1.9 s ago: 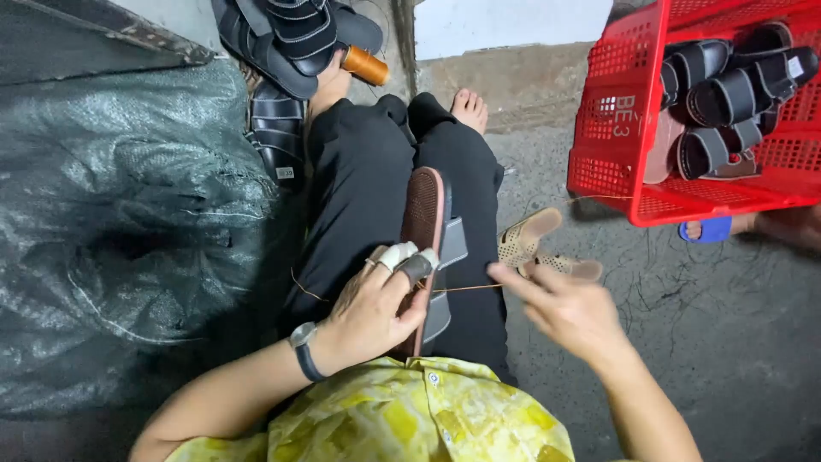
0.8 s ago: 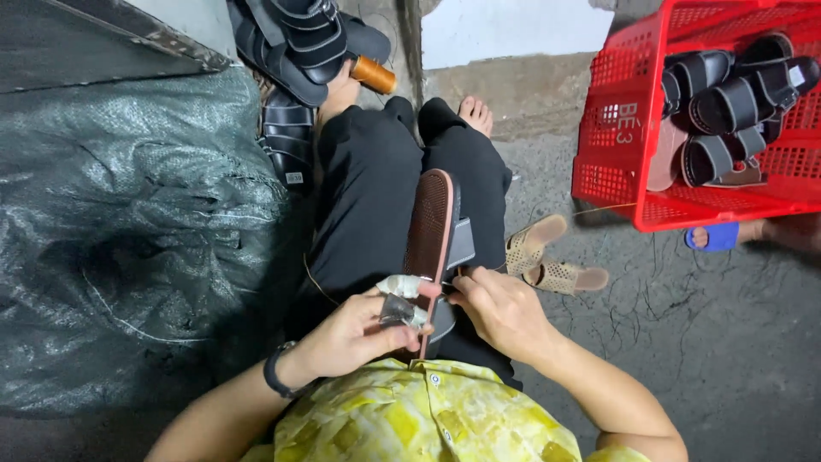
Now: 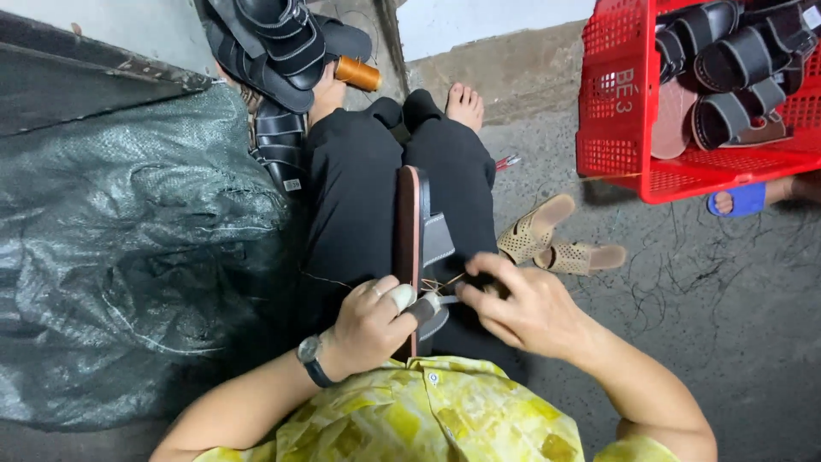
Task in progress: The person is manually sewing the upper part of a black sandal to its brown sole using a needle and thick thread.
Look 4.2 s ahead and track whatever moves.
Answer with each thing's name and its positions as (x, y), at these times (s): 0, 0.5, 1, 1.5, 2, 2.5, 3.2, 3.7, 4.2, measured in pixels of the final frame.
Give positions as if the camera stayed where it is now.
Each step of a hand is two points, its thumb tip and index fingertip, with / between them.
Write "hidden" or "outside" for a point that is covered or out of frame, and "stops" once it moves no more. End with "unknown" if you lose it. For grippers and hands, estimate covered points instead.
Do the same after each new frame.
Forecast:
stitching awl needle: (464, 290) (467, 291) (461, 292) (456, 294) (433, 272) (437, 274) (462, 279) (465, 299) (493, 268)
thick orange thread: (436, 284) (446, 288) (484, 267) (407, 265) (397, 270) (301, 275) (434, 276) (443, 276) (466, 268)
left hand: (419, 308)/(402, 323) (418, 322)/(404, 338) (415, 321)/(399, 304) (388, 202)/(400, 238) (413, 293)/(408, 232) (403, 318)/(407, 311) (427, 297)/(412, 307) (404, 292)/(427, 292) (452, 277)/(434, 282)
right hand: (482, 307)/(456, 293) (469, 301)/(456, 290) (816, 212)/outside (451, 290)/(443, 296) (451, 277)/(437, 261) (441, 284)/(440, 269) (476, 290)/(453, 278) (502, 289)/(470, 265) (483, 276)/(481, 252)

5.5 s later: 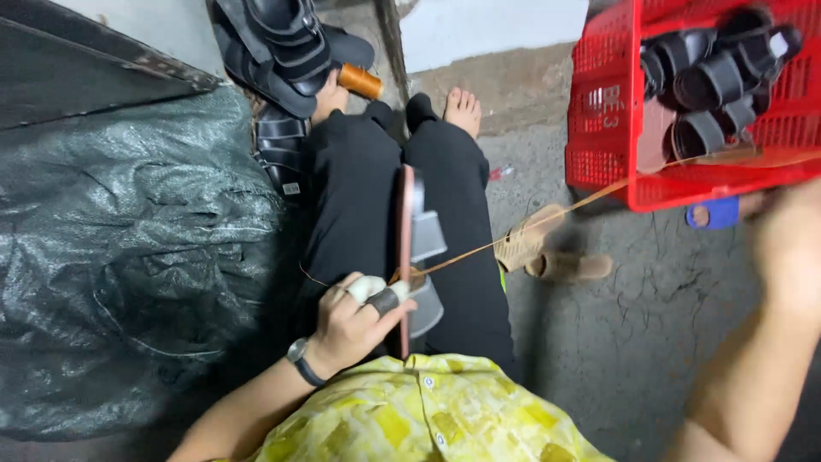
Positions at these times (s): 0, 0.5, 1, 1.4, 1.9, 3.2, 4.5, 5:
black sandal with brown sole: (416, 262) (419, 249) (422, 250) (421, 253) (414, 251) (427, 266) (430, 274) (424, 252)
stitching awl needle: hidden (465, 288) (443, 260) (443, 258) (443, 268) (478, 303) (472, 302) (456, 262)
thick orange thread: (494, 243) (426, 267) (389, 228) (409, 251) (309, 257) (451, 288) (442, 286) (393, 204)
left hand: (407, 298)/(394, 284) (397, 230)/(379, 268) (372, 182)/(367, 146) (432, 275)/(427, 207) (412, 298)/(407, 294) (432, 295)/(427, 295) (410, 261)/(416, 279) (361, 116)/(350, 121)
right hand: (744, 216)/(753, 230) (458, 286)/(444, 276) (458, 270)/(451, 257) (452, 262)/(449, 253) (445, 274)/(446, 262) (457, 301)/(454, 299) (468, 304)/(457, 287) (472, 282)/(461, 258)

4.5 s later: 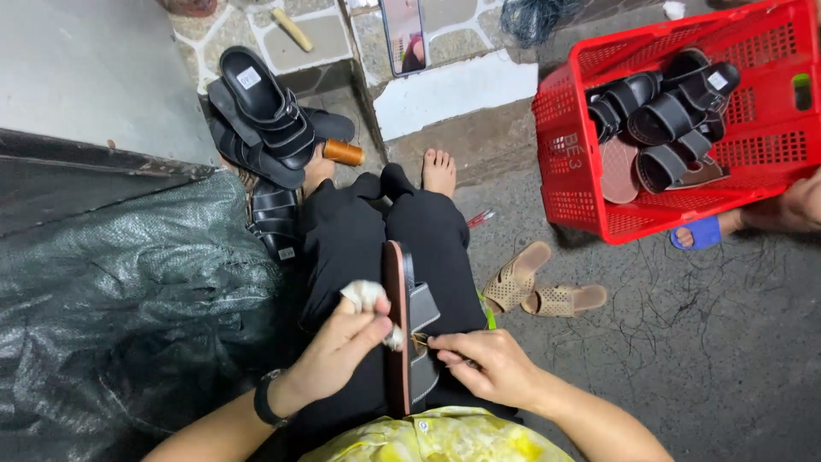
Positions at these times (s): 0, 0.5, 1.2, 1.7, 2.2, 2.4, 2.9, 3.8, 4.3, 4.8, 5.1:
black sandal with brown sole: (408, 329) (401, 308) (398, 309) (396, 307) (396, 308) (397, 305) (402, 304) (402, 299) (400, 282) (395, 290) (396, 293)
stitching awl needle: (449, 352) (431, 315) (436, 310) (432, 305) (442, 313) (446, 316) (457, 326) (450, 310) (446, 301) (431, 289) (436, 291)
thick orange thread: (418, 340) (365, 269) (383, 309) (320, 278) (308, 310) (315, 307) (431, 316) (442, 303) (382, 235) (380, 284) (383, 284)
left hand: (385, 320)/(393, 335) (329, 197)/(320, 201) (405, 329)/(391, 272) (409, 322)/(385, 290) (401, 314)/(390, 303) (414, 311)/(397, 304) (424, 337)/(400, 336) (409, 322)/(375, 309) (364, 162)/(377, 195) (397, 302)/(384, 241) (405, 306)/(393, 248)
right hand: (445, 354)/(434, 338) (448, 332)/(434, 311) (449, 316)/(415, 300) (436, 315)/(430, 294) (435, 312)/(425, 296) (463, 317)/(434, 297) (440, 331)/(436, 311) (499, 302)/(505, 270) (435, 302)/(422, 299) (446, 298)/(420, 285) (452, 300)/(422, 284)

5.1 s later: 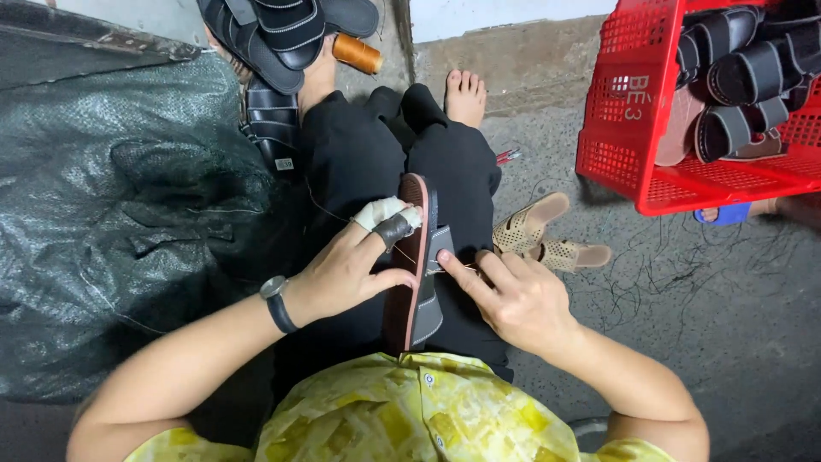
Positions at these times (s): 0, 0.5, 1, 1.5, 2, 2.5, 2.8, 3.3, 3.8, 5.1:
black sandal with brown sole: (414, 264) (412, 261) (412, 254) (422, 257) (416, 263) (420, 248) (416, 252) (415, 253) (403, 253) (417, 255)
stitching awl needle: (459, 268) (460, 271) (461, 274) (461, 277) (456, 270) (450, 263) (464, 252) hidden hidden hidden
thick orange thread: (400, 253) (302, 245) (315, 250) (437, 268) (457, 259) (404, 202) (399, 237) (330, 194) (296, 240) (458, 249)
left hand: (422, 281)/(419, 214) (414, 313)/(402, 290) (431, 277)/(409, 264) (422, 301)/(401, 317) (412, 286)/(384, 284) (366, 86)/(380, 132) (405, 242)/(398, 188) (428, 263)/(427, 199) (411, 292)/(408, 292) (412, 276)/(377, 256)
right hand: (476, 282)/(445, 258) (454, 281)/(459, 259) (470, 281)/(446, 259) (473, 285)/(460, 278) (536, 267)/(532, 232) (449, 262)/(442, 254) (475, 268)/(444, 246) (447, 259)/(442, 248) (444, 268)/(440, 245) (575, 249)/(565, 202)

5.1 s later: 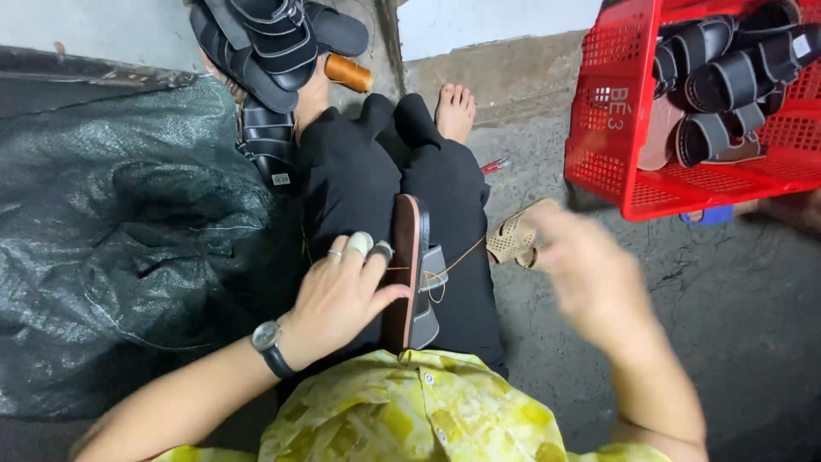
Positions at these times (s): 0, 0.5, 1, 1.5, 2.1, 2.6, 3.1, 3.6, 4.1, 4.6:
stitching awl needle: hidden (462, 280) (450, 270) hidden hidden (445, 283) (450, 282) (455, 282) (448, 271) (442, 262)
thick orange thread: (452, 266) (399, 198) (393, 263) (309, 235) (318, 263) (435, 266) (448, 266) (393, 209) (388, 254) (307, 253)
left hand: (409, 293)/(376, 275) (380, 95)/(390, 155) (410, 280)/(402, 229) (420, 273)/(401, 255) (427, 274)/(412, 268) (416, 299)/(412, 301) (409, 287)/(373, 278) (371, 92)/(378, 135) (404, 278)/(398, 213) (411, 298)/(398, 294)
right hand: (560, 265)/(548, 222) (449, 279)/(437, 283) (464, 282)/(432, 262) (450, 269)/(446, 257) (488, 285)/(454, 258) (475, 288)/(465, 279) (502, 272)/(492, 226) (443, 269)/(428, 268) (458, 266)/(433, 250) (445, 270)/(444, 254)

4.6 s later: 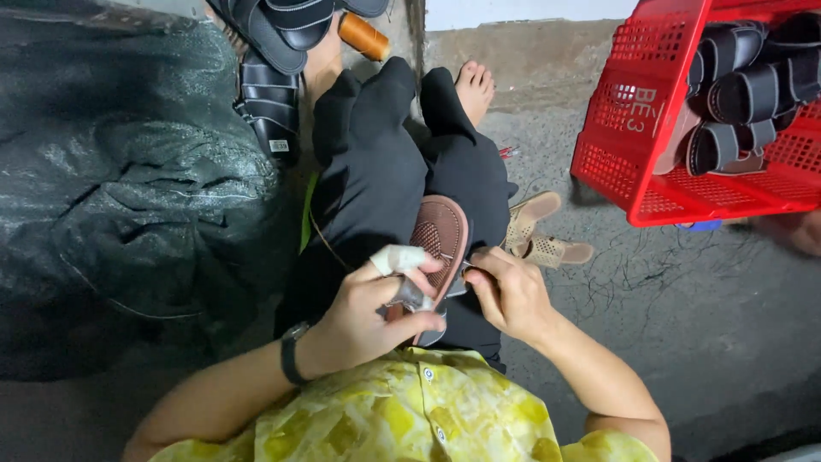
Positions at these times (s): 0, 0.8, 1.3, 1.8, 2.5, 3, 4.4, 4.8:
black sandal with brown sole: (434, 272) (443, 284) (427, 279) (430, 285) (422, 279) (422, 281) (436, 289) (443, 283)
stitching awl needle: (467, 266) (491, 271) (445, 261) (485, 271) (452, 261) hidden hidden (500, 305)
thick orange thread: (330, 250) (475, 283) (422, 260) (467, 277) (419, 265) (322, 260) (490, 247) (472, 289)
left hand: (441, 309)/(426, 302) (446, 301)/(438, 235) (451, 295)/(448, 218) (457, 296)/(445, 226) (443, 284)/(429, 240) (433, 277)/(422, 256) (445, 317)/(416, 283) (441, 256)/(425, 291)
right hand: (470, 274)/(470, 258) (525, 286)/(502, 262) (472, 278)/(455, 257) (515, 284)/(483, 255) (468, 273)/(461, 261) (463, 287)/(457, 264) (780, 231)/(769, 217) (489, 304)/(476, 287)

